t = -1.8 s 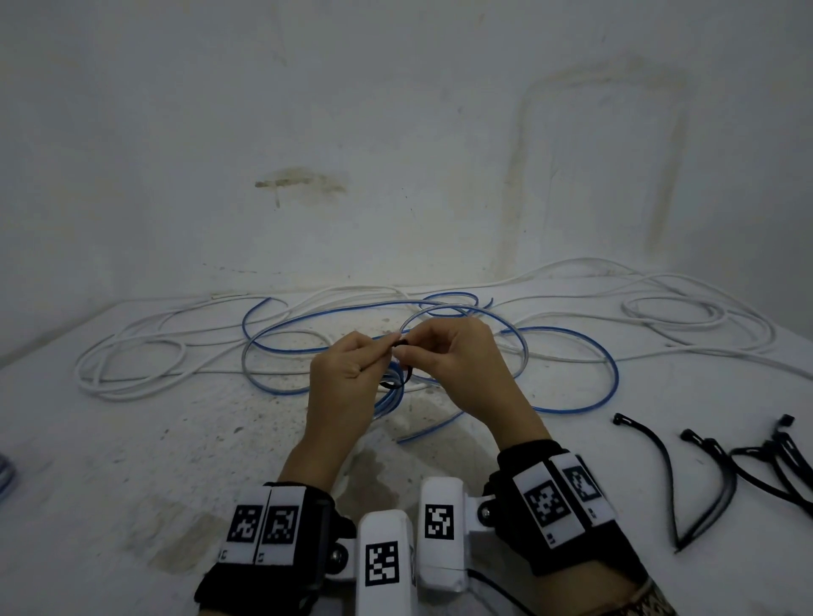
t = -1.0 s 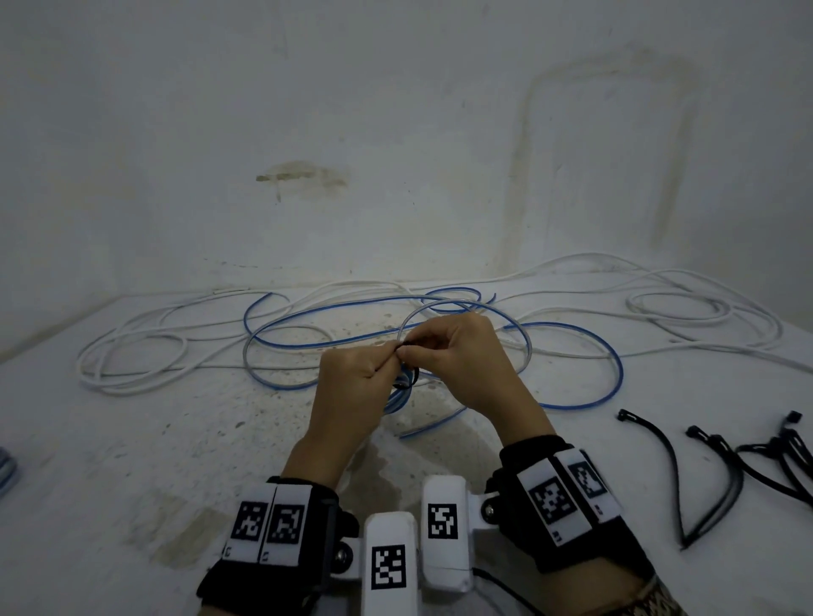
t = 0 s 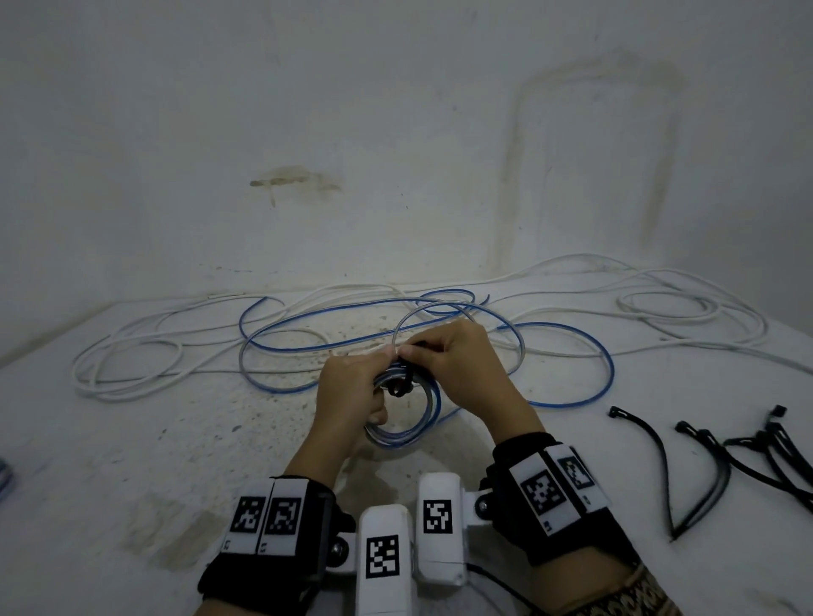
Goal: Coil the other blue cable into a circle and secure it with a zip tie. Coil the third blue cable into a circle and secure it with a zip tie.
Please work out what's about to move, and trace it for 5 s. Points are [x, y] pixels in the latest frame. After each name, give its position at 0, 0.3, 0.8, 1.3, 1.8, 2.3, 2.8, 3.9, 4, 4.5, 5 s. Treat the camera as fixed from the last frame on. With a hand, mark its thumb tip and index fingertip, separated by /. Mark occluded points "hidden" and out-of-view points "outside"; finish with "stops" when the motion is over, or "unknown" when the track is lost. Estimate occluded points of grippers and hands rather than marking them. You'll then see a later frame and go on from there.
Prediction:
blue cable: [405, 406] [408, 410] [412, 419] [412, 418] [403, 377] [317, 346] outside outside outside hidden hidden
black zip tie: [400, 380] [408, 379] [413, 363] [433, 346] [389, 311] [325, 277] outside outside outside hidden hidden
blue cable: [372, 302] [372, 302] [372, 302] [372, 302] [372, 302] [372, 302] [372, 302] [358, 306] [354, 313] [381, 281] [379, 257]
left hand: [389, 344]/[391, 373] [407, 354]/[415, 349] [410, 358]/[421, 360] [412, 370]/[424, 369] [379, 344]/[397, 347] [279, 321]/[300, 330] outside [246, 384]/[271, 357] [279, 373]/[290, 342] [349, 233]/[358, 261] [364, 280]/[379, 243]
right hand: [400, 344]/[396, 355] [408, 342]/[405, 358] [413, 334]/[414, 343] [446, 310]/[445, 324] [411, 350]/[409, 362] [329, 334]/[333, 346] outside [335, 391]/[327, 394] [333, 349]/[331, 356] [394, 253]/[389, 229] [413, 228]/[410, 233]

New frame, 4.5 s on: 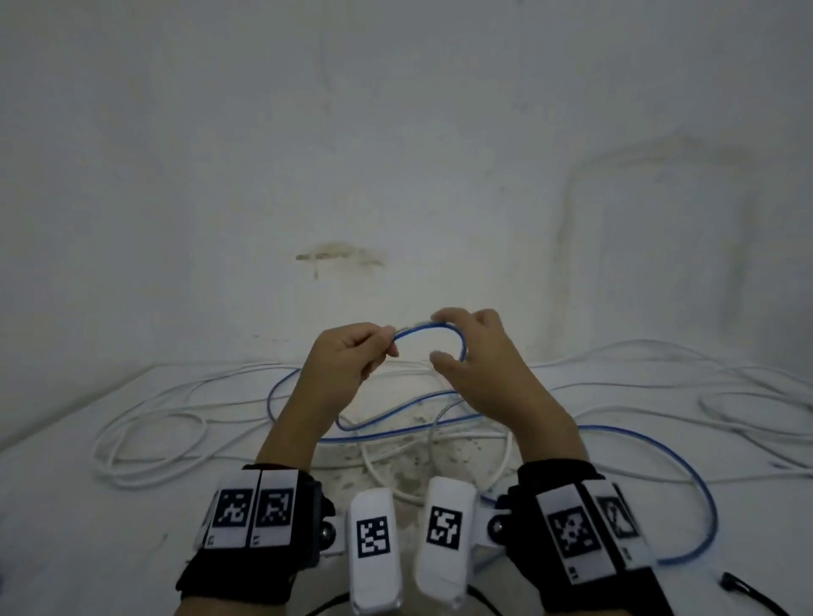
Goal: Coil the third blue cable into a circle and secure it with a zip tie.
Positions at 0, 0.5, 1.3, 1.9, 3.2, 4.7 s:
blue cable: [419, 368] [419, 343] [406, 374] [424, 385] [393, 363] [460, 410]
left hand: [387, 324]/[395, 355] [402, 384]/[420, 336] [370, 328]/[375, 339] [403, 341]/[405, 360] [346, 335]/[345, 338] [448, 371]/[439, 397]
right hand: [436, 346]/[431, 318] [459, 321]/[455, 327] [394, 395]/[409, 395] [427, 348]/[419, 338] [437, 365]/[428, 363] [452, 362]/[423, 351]

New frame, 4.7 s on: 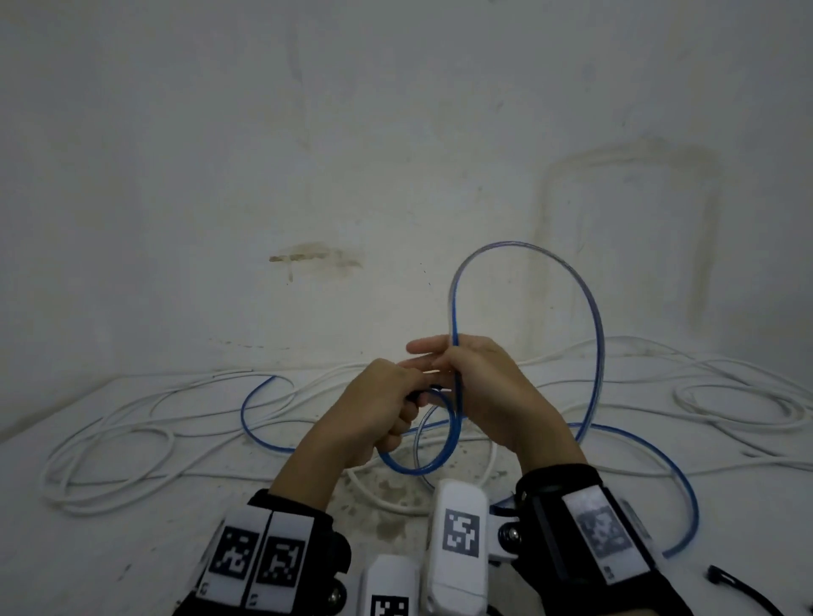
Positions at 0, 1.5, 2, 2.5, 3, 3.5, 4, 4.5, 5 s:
blue cable: [445, 413] [450, 456] [439, 494] [424, 459] [426, 420] [439, 410] [425, 393] [407, 399] [326, 336]
left hand: [433, 374]/[425, 401] [419, 413]/[423, 364] [374, 523]/[391, 519] [305, 412]/[287, 396] [412, 400]/[424, 402] [415, 379]/[432, 375] [398, 348]/[429, 371] [406, 335]/[388, 379] [283, 295]/[284, 340]
right hand: [436, 364]/[406, 354] [442, 453]/[437, 472] [419, 474]/[429, 482] [426, 443]/[416, 463] [427, 378]/[411, 396] [446, 373]/[432, 388] [433, 356]/[420, 375] [423, 360]/[400, 366] [350, 405]/[359, 459]

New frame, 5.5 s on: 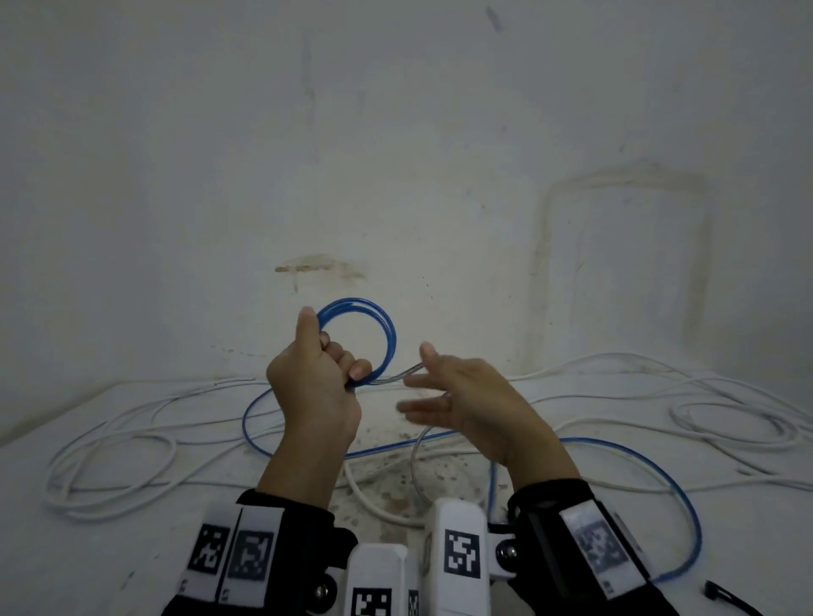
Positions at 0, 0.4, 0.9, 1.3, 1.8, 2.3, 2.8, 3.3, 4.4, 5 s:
blue cable: [357, 343] [364, 370] [348, 375] [410, 415] [416, 405] [434, 428] [444, 455] [445, 445] [439, 410] [328, 366]
left hand: [310, 307]/[323, 341] [323, 333]/[340, 358] [307, 335]/[313, 358] [405, 362]/[394, 392] [398, 343]/[389, 376] [433, 363]/[422, 400] [407, 388]/[442, 342] [399, 386]/[405, 390] [427, 368]/[437, 390] [291, 323]/[303, 366]
right hand: [420, 344]/[409, 364] [434, 372]/[429, 375] [412, 366]/[407, 381] [418, 388]/[417, 371] [437, 399]/[422, 362] [441, 407]/[425, 414] [432, 420]/[440, 430] [439, 409]/[438, 424] [450, 379]/[445, 388] [397, 372]/[393, 412]

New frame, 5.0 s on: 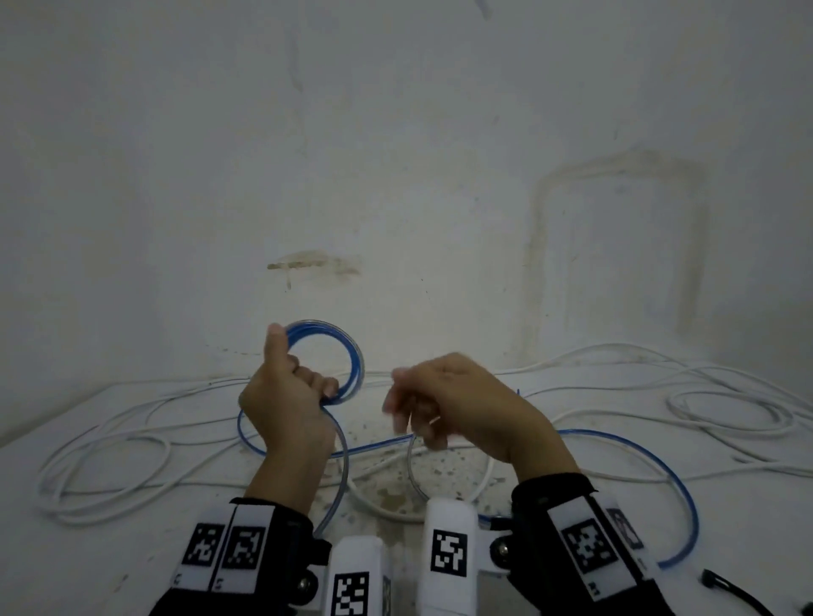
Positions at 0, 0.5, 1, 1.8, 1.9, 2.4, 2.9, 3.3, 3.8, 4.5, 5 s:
blue cable: [320, 363] [327, 347] [392, 388] [421, 445] [420, 442] [408, 434] [410, 434] [468, 448] [450, 523] [403, 510] [382, 498]
black zip tie: [741, 593] [741, 593] [741, 593] [741, 593] [741, 593] [741, 593] [741, 593] [741, 593] [726, 536] [489, 456] [439, 496]
left hand: [281, 321]/[294, 364] [280, 311]/[299, 347] [372, 340]/[363, 377] [407, 406]/[421, 329] [407, 423]/[414, 383] [395, 414]/[400, 428] [398, 366]/[394, 412] [445, 371]/[455, 422] [431, 445]/[436, 495] [375, 448]/[387, 485] [355, 443]/[368, 474]
right hand: [390, 367]/[387, 408] [386, 349]/[376, 369] [399, 391]/[393, 378] [426, 404]/[424, 420] [421, 400]/[425, 418] [409, 392]/[408, 413] [402, 348]/[395, 409] [459, 417]/[477, 398] [706, 523]/[701, 504] [529, 425]/[521, 416] [481, 448]/[466, 423]

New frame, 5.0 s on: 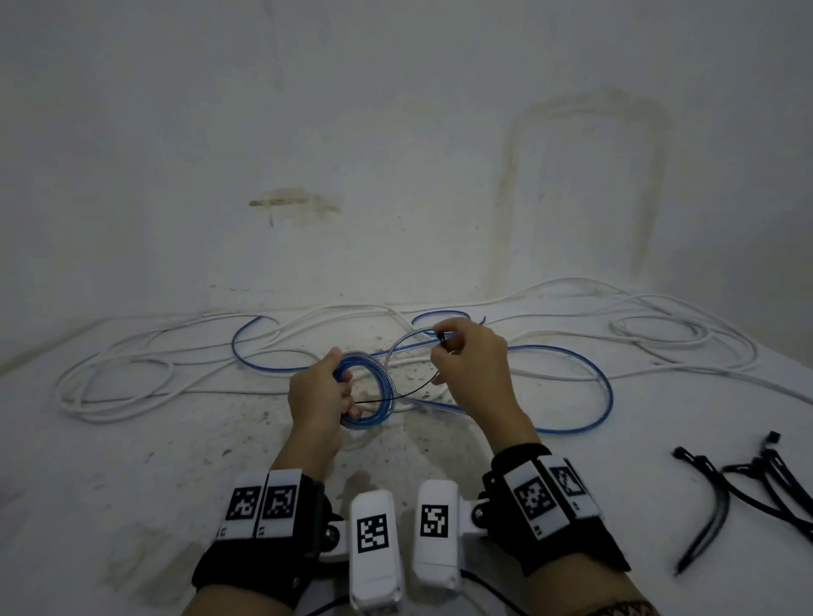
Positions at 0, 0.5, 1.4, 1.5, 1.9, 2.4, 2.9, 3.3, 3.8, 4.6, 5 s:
blue cable: [362, 390] [374, 392] [394, 410] [396, 413] [400, 415] [403, 410] [401, 417] [398, 416] [392, 417] [388, 419] [382, 418]
black zip tie: [410, 391] [394, 367] [378, 347] [378, 348] [376, 353] [381, 355] [394, 357] [396, 359] [401, 366] stops
left hand: [339, 348]/[350, 371] [351, 346]/[365, 377] [383, 353]/[396, 361] [386, 354]/[397, 360] [388, 357]/[393, 357] [389, 346]/[404, 366] [390, 352]/[395, 340] [385, 353]/[388, 331] [386, 355]/[387, 335] [382, 359]/[391, 339] [379, 357]/[396, 346]
right hand: [443, 348]/[432, 330] [413, 353]/[421, 344] [386, 388]/[404, 370] [382, 381]/[401, 365] [393, 376]/[412, 367] [408, 349]/[424, 351] [413, 344]/[416, 343] [412, 345]/[413, 342] [410, 348]/[408, 348] [412, 352]/[406, 350] [410, 361]/[410, 355]

